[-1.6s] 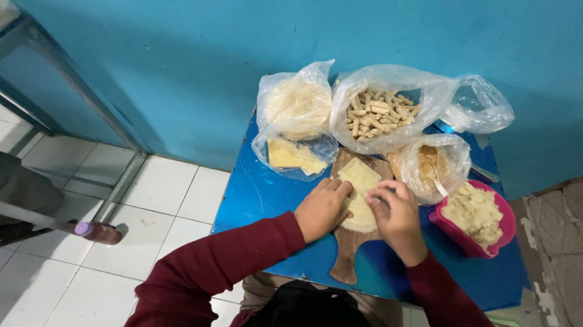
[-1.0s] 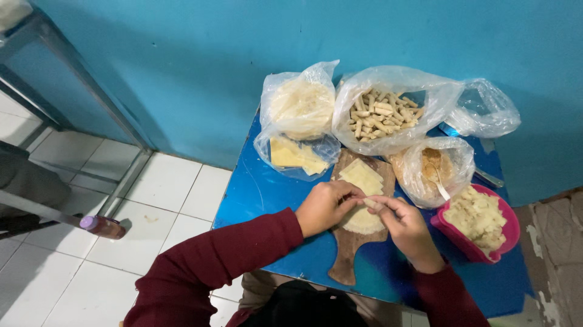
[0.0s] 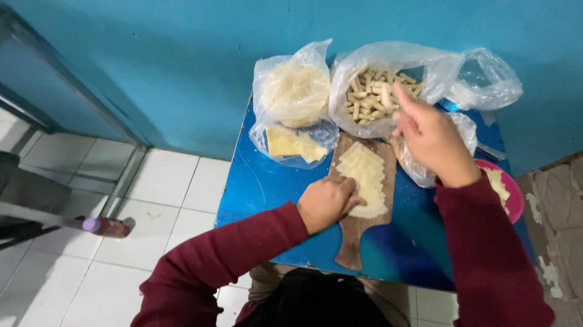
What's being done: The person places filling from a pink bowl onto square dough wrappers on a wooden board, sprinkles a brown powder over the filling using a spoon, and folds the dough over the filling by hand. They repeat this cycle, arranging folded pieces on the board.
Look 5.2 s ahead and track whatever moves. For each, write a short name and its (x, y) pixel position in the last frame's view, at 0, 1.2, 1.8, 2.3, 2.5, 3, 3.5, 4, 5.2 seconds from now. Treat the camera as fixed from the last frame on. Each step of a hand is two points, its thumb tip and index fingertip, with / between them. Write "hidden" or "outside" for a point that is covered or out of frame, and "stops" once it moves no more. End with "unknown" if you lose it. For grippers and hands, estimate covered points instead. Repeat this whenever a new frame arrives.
small white plastic spoon: hidden (442, 144) (446, 152) (448, 150) (452, 148) (394, 192) (385, 199) (376, 205) (435, 163)
left hand: (361, 200)/(348, 195) (360, 203)/(350, 200) (349, 205)/(349, 203) (351, 188)/(341, 192) (343, 194)/(350, 179) (343, 187)/(340, 184) (348, 198)/(338, 191) (346, 204)/(338, 195) (364, 205)/(368, 192)
right hand: (402, 123)/(398, 94) (452, 140)/(449, 136) (471, 146)/(463, 145) (479, 147)/(471, 145) (488, 149)/(479, 144) (432, 189)/(417, 187) (417, 202)/(407, 198) (407, 227)/(396, 214) (383, 209)/(388, 207)

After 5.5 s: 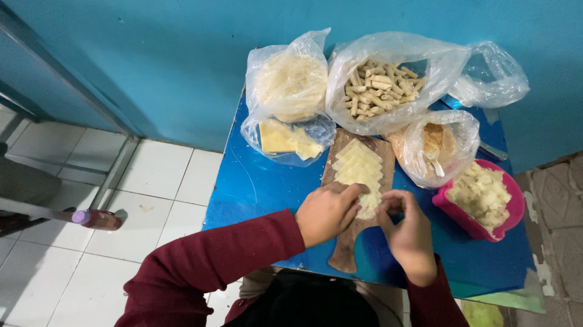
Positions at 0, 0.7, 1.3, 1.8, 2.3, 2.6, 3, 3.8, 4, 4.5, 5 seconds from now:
square dough wrapper: (367, 204) (362, 209) (362, 203) (356, 207) (358, 198) (357, 196) (356, 194) (361, 188) (359, 184) (363, 178) (363, 177)
left hand: (360, 204)/(364, 189) (355, 208)/(359, 204) (356, 202)/(353, 198) (347, 202)/(350, 198) (351, 196)/(350, 194) (350, 194)/(352, 193) (350, 196)/(352, 191) (353, 190)/(352, 186) (350, 192)/(355, 176) (351, 194)/(353, 171) (358, 180)/(359, 171)
right hand: (378, 209)/(387, 195) (378, 209)/(379, 197) (367, 203)/(369, 200) (363, 212)/(361, 203) (362, 198)/(365, 197) (363, 199)/(363, 194) (364, 197)/(363, 194) (368, 193)/(364, 187) (370, 194)/(363, 185) (379, 176)/(378, 165) (368, 187)/(369, 173)

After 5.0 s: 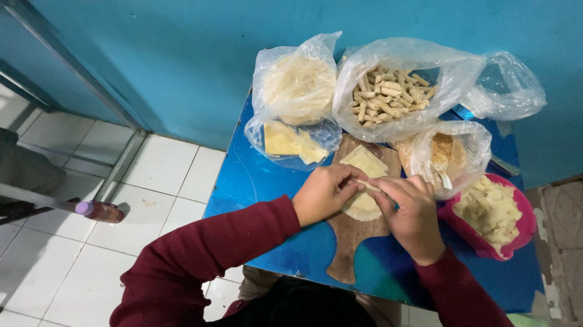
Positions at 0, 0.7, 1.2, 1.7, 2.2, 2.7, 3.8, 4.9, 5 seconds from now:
small white plastic spoon: (443, 174) (443, 174) (445, 157) (464, 151) (448, 148) (447, 148) (388, 195) (420, 189) (454, 177)
left hand: (362, 187)/(363, 178) (368, 171)/(375, 166) (356, 181)/(362, 170) (352, 189)/(339, 194) (348, 192)/(339, 191) (346, 178)/(329, 186) (327, 141)/(324, 163) (344, 188)/(334, 183) (345, 201)/(333, 188)
right hand: (372, 195)/(374, 181) (432, 188)/(453, 164) (444, 156)/(450, 156) (455, 144)/(456, 144) (470, 144)/(465, 143) (466, 145)/(462, 144) (419, 194)/(410, 190) (450, 207)/(448, 201) (476, 198)/(473, 193)

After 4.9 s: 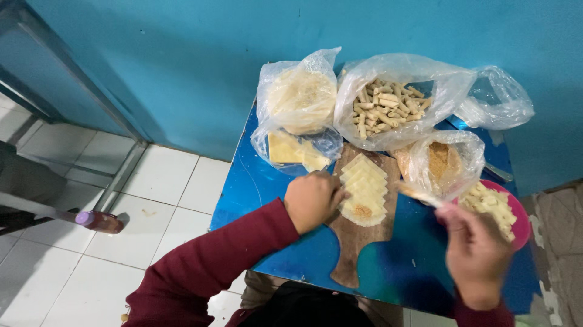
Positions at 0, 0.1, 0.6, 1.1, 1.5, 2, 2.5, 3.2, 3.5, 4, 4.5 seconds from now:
small white plastic spoon: (419, 194) (450, 183) stops
square dough wrapper: (363, 211) (363, 211) (363, 211) (366, 213) (369, 215) (367, 217) (365, 217) (367, 206) (363, 206) (364, 202) (364, 197)
left hand: (345, 195)/(335, 190) (346, 208)/(334, 195) (346, 210)/(340, 200) (356, 209)/(356, 200) (365, 212)/(369, 203) (359, 215)/(368, 206) (358, 222)/(361, 210) (358, 206)/(360, 199) (357, 209)/(356, 204) (357, 197)/(355, 198) (357, 198)/(356, 196)
right hand: (448, 213)/(446, 207) (472, 204)/(469, 199) (409, 198)/(413, 193) (379, 217)/(385, 214) (381, 218)/(384, 206) (382, 216)/(379, 206) (373, 222)/(373, 210) (371, 209)/(373, 202) (369, 212)/(366, 204) (368, 202)/(371, 198) (370, 199)/(370, 195)

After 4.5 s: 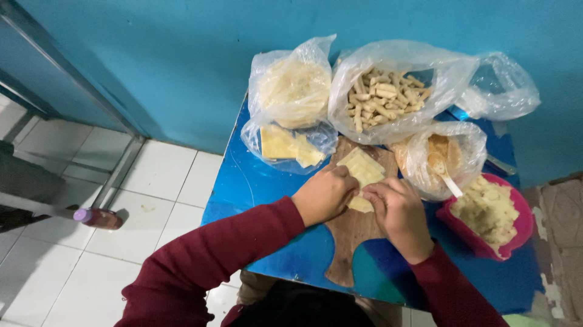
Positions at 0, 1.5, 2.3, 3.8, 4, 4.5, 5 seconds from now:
square dough wrapper: (361, 193) (366, 177) hidden hidden hidden hidden hidden
left hand: (354, 193)/(354, 191) (354, 185)/(352, 171) (353, 181)/(342, 180) (331, 173)/(340, 162) (331, 172)/(341, 160) (344, 189)/(341, 184) (345, 190)/(341, 185)
right hand: (368, 194)/(368, 190) (380, 179)/(376, 173) (449, 152)/(452, 138) (448, 223)/(455, 212) (450, 221)/(457, 213) (402, 215)/(391, 195) (385, 208)/(369, 190)

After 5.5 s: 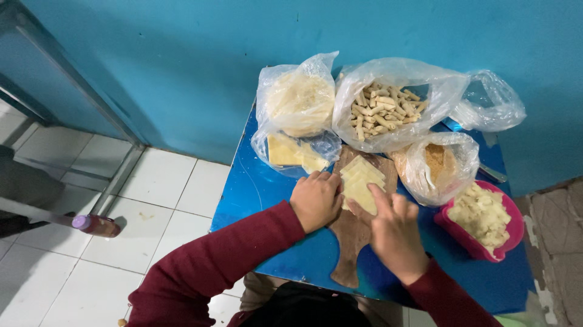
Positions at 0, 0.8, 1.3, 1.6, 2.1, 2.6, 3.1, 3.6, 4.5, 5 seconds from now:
small white plastic spoon: (428, 177) (428, 177) (445, 161) (451, 164) (452, 164) (458, 169) (382, 199) (388, 204) (431, 175) (431, 175)
left hand: (342, 196)/(336, 189) (342, 194)/(335, 187) (347, 206)/(335, 194) (345, 201)/(333, 193) (347, 198)/(340, 192) (348, 205)/(347, 188) (345, 201)/(342, 194) (343, 201)/(338, 197) (361, 201)/(361, 194) (359, 201)/(361, 194)
right hand: (376, 217)/(349, 201) (422, 216)/(417, 203) (435, 158)/(436, 153) (456, 155)/(453, 154) (473, 163)/(467, 157) (491, 171)/(484, 166) (406, 201)/(399, 196) (417, 229)/(406, 216) (377, 213)/(381, 208) (382, 204)/(384, 190)

